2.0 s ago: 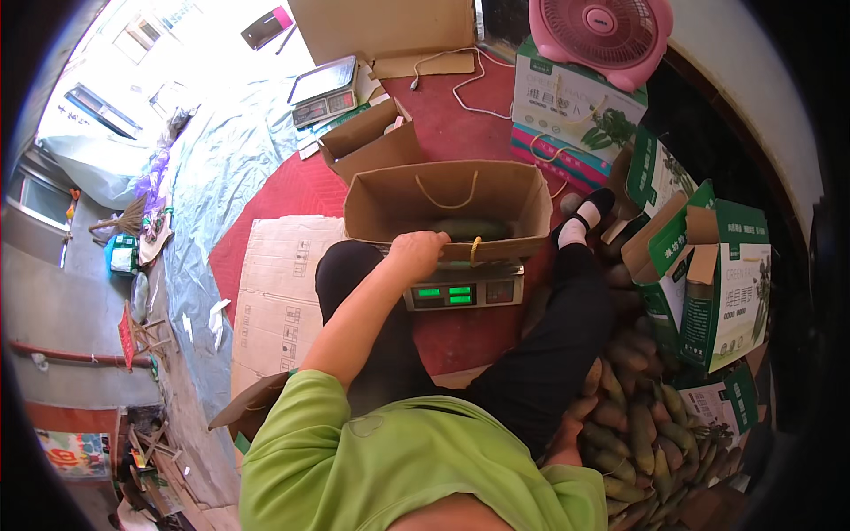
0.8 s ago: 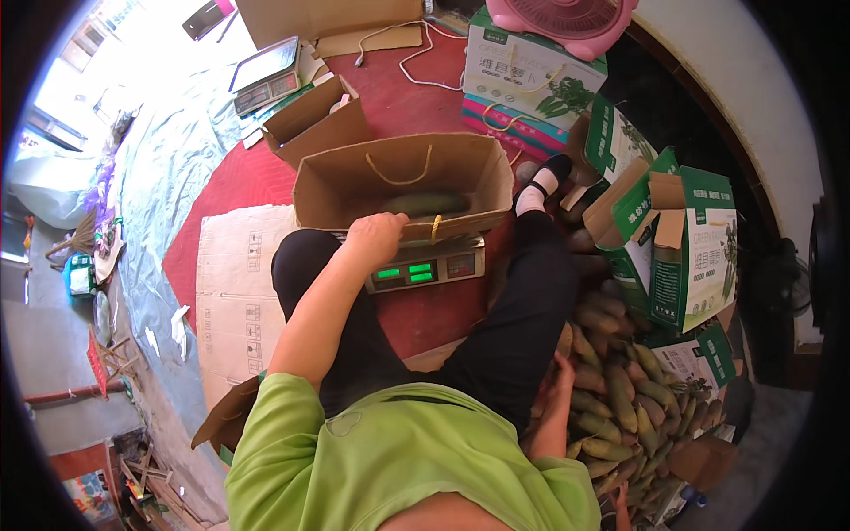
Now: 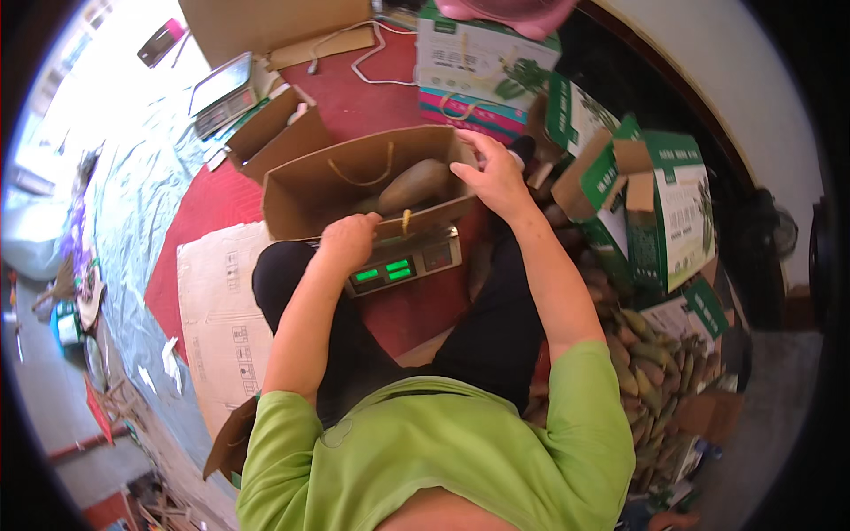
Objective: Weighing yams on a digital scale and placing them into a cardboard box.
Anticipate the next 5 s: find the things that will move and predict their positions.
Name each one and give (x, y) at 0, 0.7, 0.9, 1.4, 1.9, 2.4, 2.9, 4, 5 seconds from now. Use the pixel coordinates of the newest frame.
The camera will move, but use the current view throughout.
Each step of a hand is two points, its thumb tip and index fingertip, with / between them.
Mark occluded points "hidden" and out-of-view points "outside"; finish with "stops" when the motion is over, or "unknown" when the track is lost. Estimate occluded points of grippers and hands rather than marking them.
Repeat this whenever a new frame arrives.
brown paper gift bag with yellow handles: (369, 186) (384, 195) (393, 202) (385, 204) (380, 194) (367, 187) (362, 190) (371, 188) (384, 201)
dark green yam: hidden hidden hidden hidden hidden hidden (611, 343) (372, 194) hidden
left hand: (372, 235)/(373, 225) (364, 232)/(373, 212) (363, 232)/(372, 213) (361, 231)/(369, 209) (368, 238)/(374, 214) (374, 241)/(375, 218) (381, 245)/(378, 220) (378, 242)/(376, 217) (362, 232)/(367, 208)
right hand: (458, 165)/(464, 135) (531, 352)/(536, 349) (511, 384)/(514, 382) (578, 376)/(586, 374) (575, 403)/(577, 402) (582, 405)/(584, 407) (627, 348)/(618, 360) (546, 201)/(542, 191) (562, 404)/(563, 404)

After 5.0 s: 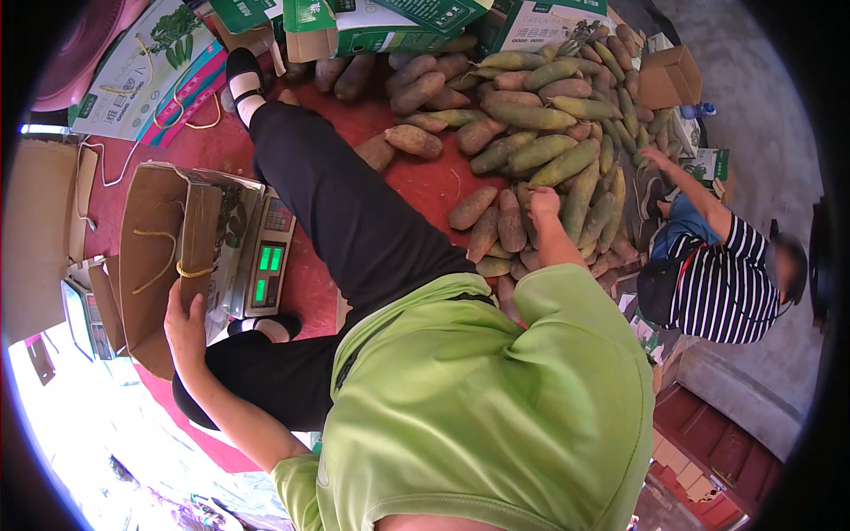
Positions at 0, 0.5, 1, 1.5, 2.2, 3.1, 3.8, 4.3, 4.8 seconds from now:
brown paper gift bag with yellow handles: (177, 263) (181, 261) (181, 262) (176, 264) (176, 281) (177, 257) stops
yellow-green yam: (564, 163) (564, 163) (567, 164) (504, 145) (138, 201) hidden (184, 267) stops
long green yam: (580, 199) (580, 199) (580, 199) (580, 199) (580, 199) (580, 199) (584, 186) (542, 147) (369, 49)
left hand: (195, 298)/(180, 278) (196, 295)/(182, 275) (196, 294)/(182, 274) (198, 298)/(180, 277) (201, 301)/(185, 286) (190, 301)/(175, 284) (159, 307)/(148, 296) (145, 316)/(134, 307) (145, 316)/(136, 306)
right hand: (525, 194)/(526, 192) (543, 169)/(544, 177) (545, 160)/(545, 174) (491, 164)/(497, 165) (185, 182)/(160, 145) (554, 144)/(568, 132) (562, 156)/(584, 143) (534, 173)/(547, 158) (399, 82)/(401, 38)

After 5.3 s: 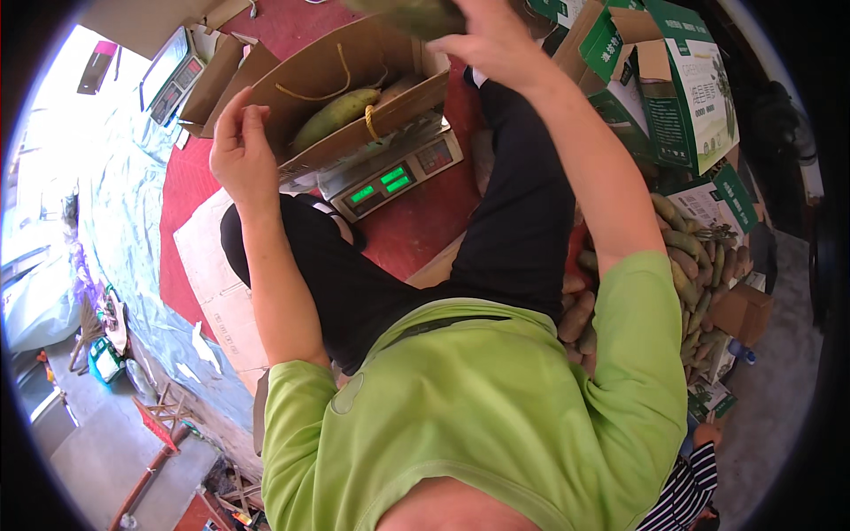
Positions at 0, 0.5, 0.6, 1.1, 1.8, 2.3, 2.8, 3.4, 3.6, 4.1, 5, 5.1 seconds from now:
long green yam: (409, 12) (350, 139) hidden hidden hidden hidden hidden hidden hidden hidden hidden hidden
gray-green yam: (596, 325) (596, 325) (596, 325) (596, 325) (596, 325) (596, 325) (599, 312) (611, 251) (623, 167) (349, 71) (306, 145) (306, 145)
left hand: (256, 109)/(256, 94) (226, 111)/(221, 97) (228, 110)/(224, 96) (245, 104)/(246, 91) (265, 96)/(267, 84) (261, 98)/(262, 86) (267, 101)/(268, 88) (263, 101)/(264, 90) (256, 106)/(256, 94) (244, 111)/(244, 99) (258, 106)/(258, 94) (258, 106)/(259, 94)
right hand: (437, 44)/outside (443, 47)/(434, 14) (498, 57)/(494, 27) (565, 253)/(569, 244) (529, 295)/(530, 289) (598, 309)/(608, 305) (589, 322)/(610, 322) (618, 271)/(629, 252) (634, 201)/(645, 169) (400, 71)/(374, 24) (490, 48)/(485, 40) (490, 48)/(484, 41)

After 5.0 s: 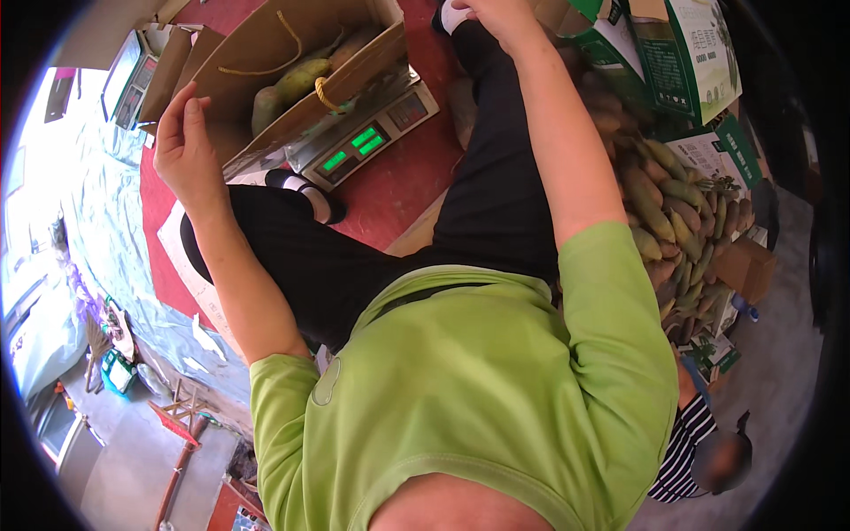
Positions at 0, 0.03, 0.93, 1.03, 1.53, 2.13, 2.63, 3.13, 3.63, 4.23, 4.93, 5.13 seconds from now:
brown paper gift bag with yellow handles: (299, 82) (299, 82) (299, 82) (299, 82) (299, 82) (279, 75) (280, 72) (216, 116) (222, 296) (242, 338) (258, 320) (259, 321)
left hand: (192, 99)/(193, 85) (192, 99)/(193, 85) (199, 98)/(200, 83) (200, 98)/(201, 82) (170, 127)/(169, 111) (202, 159)/(195, 172) (205, 147)/(205, 163) (191, 209)/(200, 212) (240, 363)/(246, 367) (216, 331)/(216, 331) (289, 225)/(263, 234) (292, 225)/(264, 234)
right hand: outside outside outside outside (391, 5)/(402, 2) (400, 5)/(431, 15) outside/(418, 1) (288, 5)/(302, 3) (215, 216)/(219, 208) (215, 121)/(224, 114) (414, 75)/(416, 78) (415, 83)/(417, 83)

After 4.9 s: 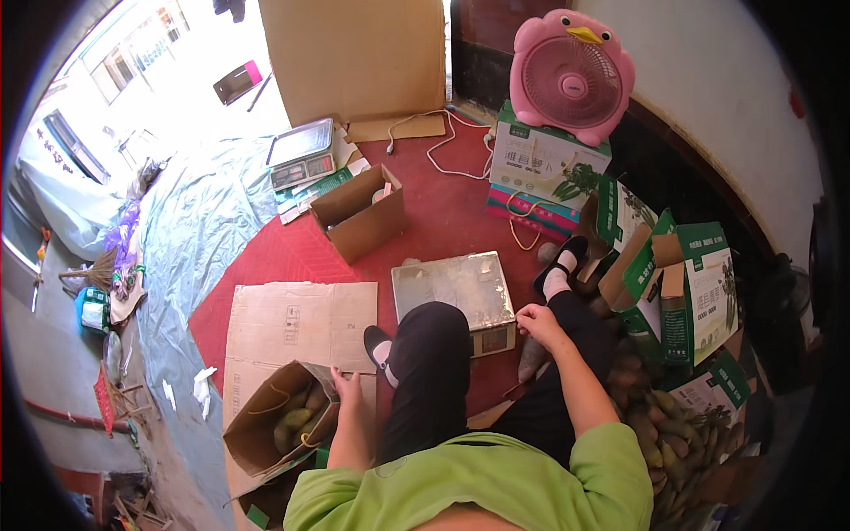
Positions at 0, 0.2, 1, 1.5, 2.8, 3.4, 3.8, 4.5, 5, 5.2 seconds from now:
left hand: (359, 373)/(331, 364) (362, 375)/(333, 365) (364, 403)/(339, 393) (376, 301)/(376, 291) (450, 307)/(455, 294) (439, 305)/(446, 293) (446, 305)/(450, 293) (455, 314)/(459, 299) stops
right hand: (519, 318)/(518, 320) (516, 323)/(516, 323) (511, 332)/(511, 328) (506, 333)/(506, 330) (596, 374)/(592, 375) (535, 457)/(535, 459) (592, 491)/(593, 491) (608, 442)/(610, 443) (666, 291)/(666, 293) (669, 291)/(669, 290)

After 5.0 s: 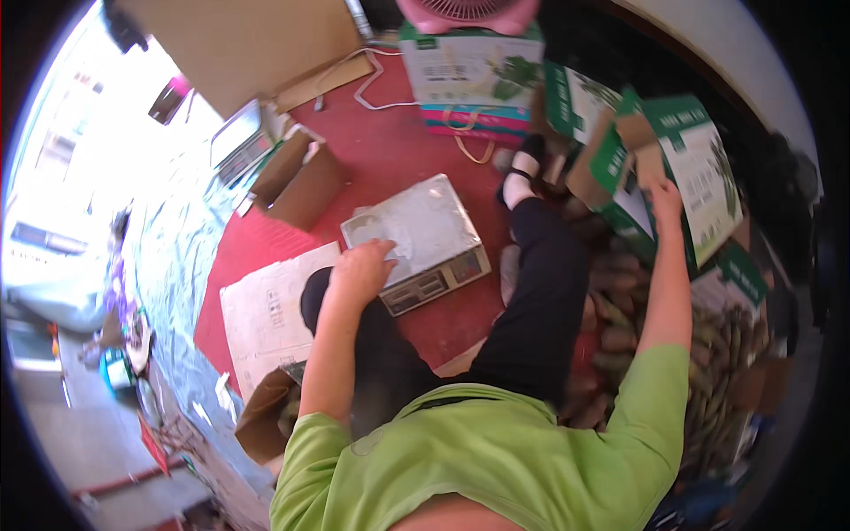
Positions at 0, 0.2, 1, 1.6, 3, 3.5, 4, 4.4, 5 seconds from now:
green and white cardboard box: (691, 179) (688, 179) (685, 187) (378, 166) (355, 211) (359, 211) (421, 212) (421, 213) (419, 203)
left hand: (394, 262)/(390, 247) (395, 262)/(392, 247) (404, 260)/(401, 246) (392, 261)/(390, 245) (366, 246)/(371, 236) (367, 249)/(375, 231) (342, 249)/(364, 220) (338, 245)/(360, 220) (345, 251)/(367, 222)
right hand: (649, 178)/(650, 180) (653, 177)/(653, 176) (738, 124)/(730, 111) (538, 73)/(504, 60) (526, 143)/(521, 137) (619, 295)/(621, 288) (555, 401)/(559, 400) (601, 378)/(607, 388) (635, 368)/(630, 379)

